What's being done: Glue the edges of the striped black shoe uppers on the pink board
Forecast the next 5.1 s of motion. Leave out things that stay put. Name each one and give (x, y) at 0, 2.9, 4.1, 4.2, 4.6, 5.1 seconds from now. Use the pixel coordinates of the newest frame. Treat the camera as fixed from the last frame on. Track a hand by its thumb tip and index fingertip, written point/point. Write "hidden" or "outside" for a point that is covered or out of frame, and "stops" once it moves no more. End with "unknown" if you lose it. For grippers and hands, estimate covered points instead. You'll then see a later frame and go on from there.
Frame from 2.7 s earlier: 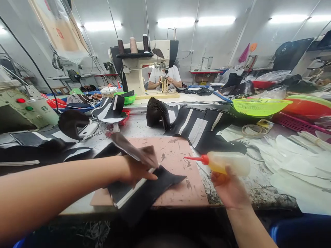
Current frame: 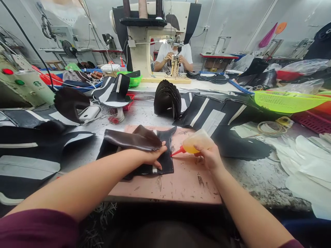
glue bottle with red nozzle: (195, 143) (273, 176) (281, 178) stops
striped black shoe upper: (137, 150) (81, 115) stops
striped black shoe upper: (220, 125) (219, 123) (185, 142) (179, 142) (169, 143) (168, 145)
white half-round toe reinforcement: hidden hidden (324, 156) outside (216, 176) (159, 169)
left hand: (158, 170)/(164, 152) (189, 119)/(197, 114) (189, 178)/(195, 167) (182, 176)/(190, 163) (166, 180)/(169, 170) (147, 160)/(151, 161)
right hand: (194, 143)/(194, 140) (278, 165)/(272, 175) outside outside (230, 178)/(223, 167) (189, 164)/(182, 159)

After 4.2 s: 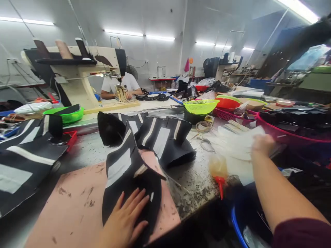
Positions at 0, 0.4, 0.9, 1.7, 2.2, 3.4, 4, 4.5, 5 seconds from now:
glue bottle with red nozzle: (218, 169) (218, 169) (218, 169) (218, 169) (218, 169) (218, 169) (218, 169) (218, 169) (234, 164)
striped black shoe upper: (132, 178) (119, 184) (120, 187) (119, 186) (116, 189) (119, 183) (105, 222) (103, 230) (95, 235)
white half-round toe reinforcement: (247, 143) (169, 204) (113, 227) (109, 227) (116, 235) (124, 234) outside outside outside
left hand: (143, 220)/(149, 197) (120, 242)/(125, 222) (88, 228)/(97, 223) (87, 226)/(95, 220) (98, 233)/(109, 227) outside/(123, 228) (128, 227)/(131, 194) (134, 223)/(130, 187) (130, 235)/(132, 190)
right hand: (254, 130)/(251, 129) (173, 205)/(172, 190) (148, 200)/(140, 196) outside (127, 215)/(138, 219) outside/(128, 219) outside (210, 163)/(217, 161) (231, 161)/(219, 153)

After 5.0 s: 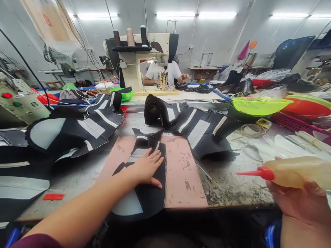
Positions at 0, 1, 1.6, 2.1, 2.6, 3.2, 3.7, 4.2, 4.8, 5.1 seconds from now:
glue bottle with red nozzle: (295, 173) (182, 139) (183, 142) (188, 160) (192, 165) (194, 183) (239, 185) (239, 178) (211, 159) (216, 161)
striped black shoe upper: (142, 176) (142, 176) (142, 176) (142, 176) (142, 176) (142, 176) (145, 177) (143, 172) (146, 166) (134, 164)
white half-round toe reinforcement: (128, 205) (128, 205) (128, 205) (128, 205) (128, 205) (128, 205) (130, 206) (113, 151) (116, 150) (104, 149)
left hand: (161, 189)/(164, 160) (163, 190)/(164, 160) (164, 189)/(163, 160) (164, 190)/(164, 161) (161, 196)/(164, 161) (162, 194)/(165, 162) (158, 163)/(159, 157) (150, 169)/(152, 171) (156, 199)/(174, 175) (142, 186)/(158, 179)
right hand: (292, 167)/(271, 157) (177, 139)/(186, 134) (180, 145)/(187, 139) (186, 158)/(190, 155) (190, 170)/(193, 164) (194, 191)/(196, 180) (249, 185)/(232, 172) (234, 178)/(237, 162) (205, 162)/(212, 154) (210, 162)/(215, 151)

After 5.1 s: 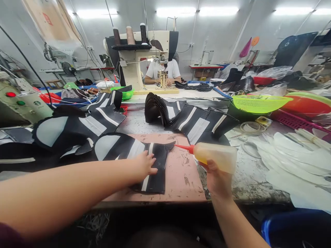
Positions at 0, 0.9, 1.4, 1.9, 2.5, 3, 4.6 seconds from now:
glue bottle with red nozzle: (214, 156) (189, 153) (190, 153) (191, 154) (194, 171) (197, 178) hidden
left hand: (142, 181)/(157, 174) (164, 178)/(164, 162) (164, 178)/(163, 163) (163, 182)/(162, 167) (159, 181)/(162, 167) (159, 181)/(162, 167) (144, 204)/(147, 188)
right hand: (208, 157)/(213, 147) (183, 153)/(195, 151) (184, 153)/(193, 150) (187, 157)/(192, 153) (192, 174)/(195, 166) (195, 182)/(197, 174) unknown

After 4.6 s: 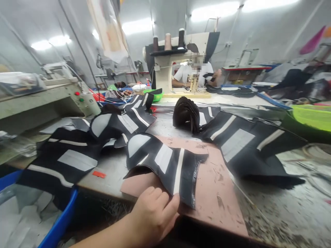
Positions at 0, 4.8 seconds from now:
striped black shoe upper: (163, 163) (103, 156)
striped black shoe upper: (248, 148) (197, 159)
white half-round toe reinforcement: (137, 144) (142, 152)
left hand: (174, 208)/(177, 193) (190, 189)/(194, 183)

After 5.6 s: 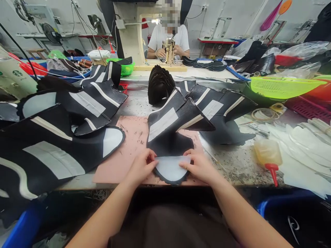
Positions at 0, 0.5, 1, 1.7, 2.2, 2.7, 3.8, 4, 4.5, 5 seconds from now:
glue bottle with red nozzle: (268, 154) (268, 154) (268, 154) (268, 154) (268, 154) outside (186, 117) (187, 117) (189, 134) (192, 140)
striped black shoe upper: (171, 134) (171, 134) (171, 134) (160, 153) (142, 142) (136, 146) stops
white half-round toe reinforcement: (172, 167) (172, 168) (171, 167) (142, 185) (126, 173) (128, 177) (131, 176) stops
left hand: (156, 161)/(151, 162) (159, 163)/(162, 166) (168, 176)/(170, 160) (177, 158)/(180, 141) (171, 158)/(165, 136) (163, 152)/(162, 133) (164, 161)/(163, 134) (164, 160)/(163, 133) (162, 164)/(163, 133) (160, 166)/(163, 133)
right hand: (180, 163)/(183, 167) (179, 163)/(185, 163) (172, 175)/(170, 156) (162, 201)/(158, 186) (260, 141)/(255, 142) outside/(324, 125) (184, 116)/(192, 114) (185, 118)/(193, 116) (189, 131)/(194, 128) (191, 143)/(199, 138)

